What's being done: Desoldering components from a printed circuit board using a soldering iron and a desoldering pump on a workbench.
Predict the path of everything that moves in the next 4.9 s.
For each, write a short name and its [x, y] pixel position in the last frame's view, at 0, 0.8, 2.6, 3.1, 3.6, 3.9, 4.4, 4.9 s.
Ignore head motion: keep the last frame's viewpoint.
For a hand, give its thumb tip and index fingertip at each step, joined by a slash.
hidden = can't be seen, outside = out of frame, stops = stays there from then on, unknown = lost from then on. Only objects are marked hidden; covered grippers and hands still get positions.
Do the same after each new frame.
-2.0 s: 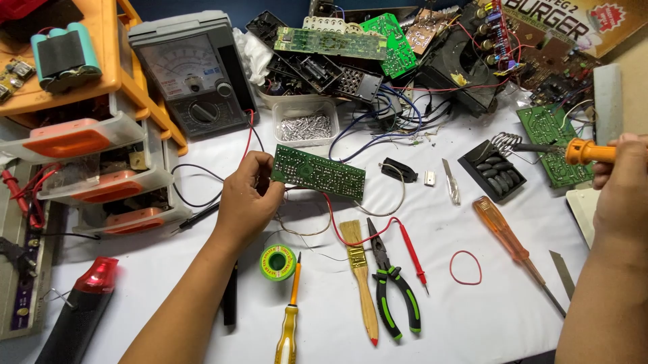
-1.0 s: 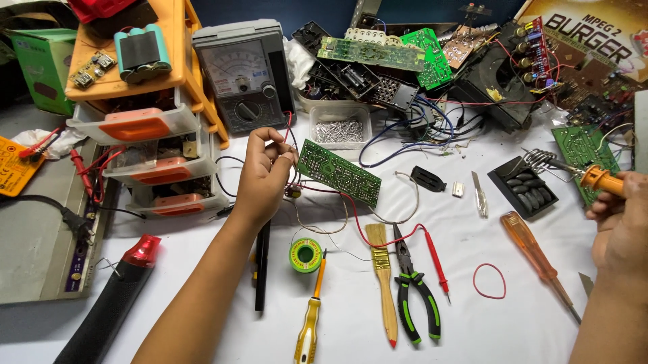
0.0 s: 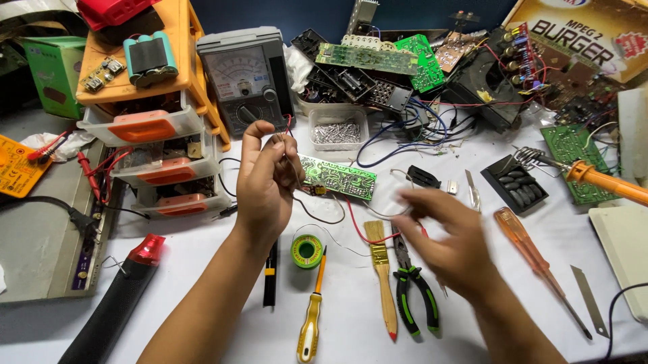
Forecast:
long green circuit board: [337, 178] [337, 178] [346, 174] stops
orange soldering iron: [589, 175] [589, 175] [617, 188] [565, 177] [500, 163] [453, 153] [409, 191] [401, 194]
small component with white wires: [292, 174] [421, 81] [427, 85] stops
left hand: [281, 146]/[271, 129] [284, 183]/[283, 155] [325, 194]/[320, 163] [314, 192]/[314, 158] [318, 195]/[318, 163] stops
right hand: [393, 220]/[400, 195] [430, 105]/[435, 95] [647, 208]/[637, 209] unknown

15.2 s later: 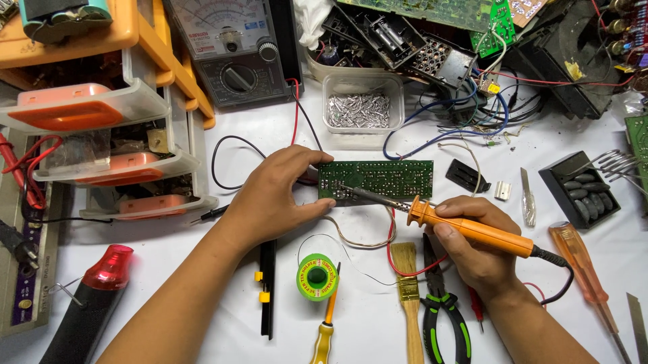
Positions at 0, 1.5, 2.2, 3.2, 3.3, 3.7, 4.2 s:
orange soldering iron: [437, 219] [438, 219] [442, 217] outside outside outside outside

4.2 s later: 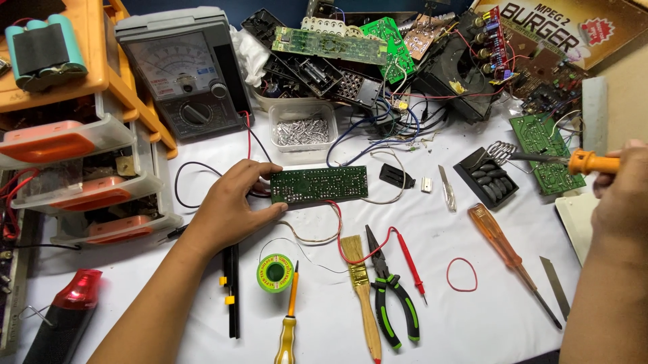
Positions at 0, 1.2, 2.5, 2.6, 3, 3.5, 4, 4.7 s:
long green circuit board: [319, 184] [321, 184] [318, 177] [319, 179] [329, 181] [328, 190] [334, 184] [318, 178]
orange soldering iron: [591, 163] [562, 169] stops
left hand: [283, 208]/[282, 174] [280, 205]/[281, 172] [274, 196]/[271, 159] [274, 196]/[272, 161] [274, 185]/[275, 174] [272, 191]/[276, 206] [275, 191]/[276, 197] [282, 200]/[274, 161]
right hand: [626, 148]/[613, 161] [470, 222]/[475, 217] [374, 186]/[375, 160] [375, 186]/[375, 166] [379, 188]/[384, 175] [382, 189]/[392, 190] [387, 187]/[397, 182] [364, 188]/[368, 161]

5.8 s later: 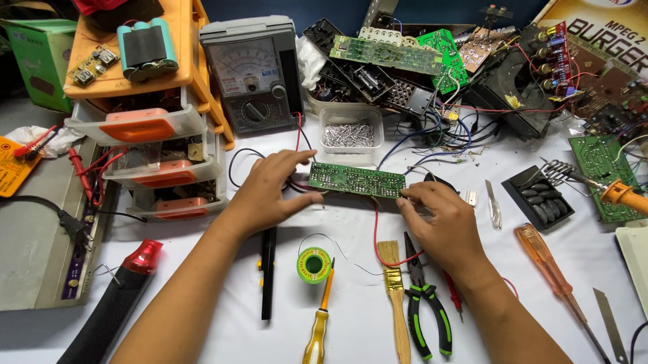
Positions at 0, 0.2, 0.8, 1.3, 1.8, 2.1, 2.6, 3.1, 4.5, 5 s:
orange soldering iron: [625, 195] [625, 195] [625, 195] [625, 195] [625, 195] [632, 201] outside outside [481, 197] [484, 186]
left hand: [322, 201]/[315, 150] [306, 169]/[304, 142] [310, 175]/[309, 152] [275, 154]/[279, 129] [287, 162]/[286, 134] [289, 172]/[305, 168] [288, 174]/[305, 166] [301, 182]/[308, 168] [321, 199]/[320, 162] [319, 199]/[321, 160]
right hand: [400, 199]/[402, 191] [403, 197]/[403, 189] [421, 182]/[414, 171] [509, 193]/[504, 193] outside outside outside outside [501, 202]/[490, 191] [511, 187]/[499, 181]

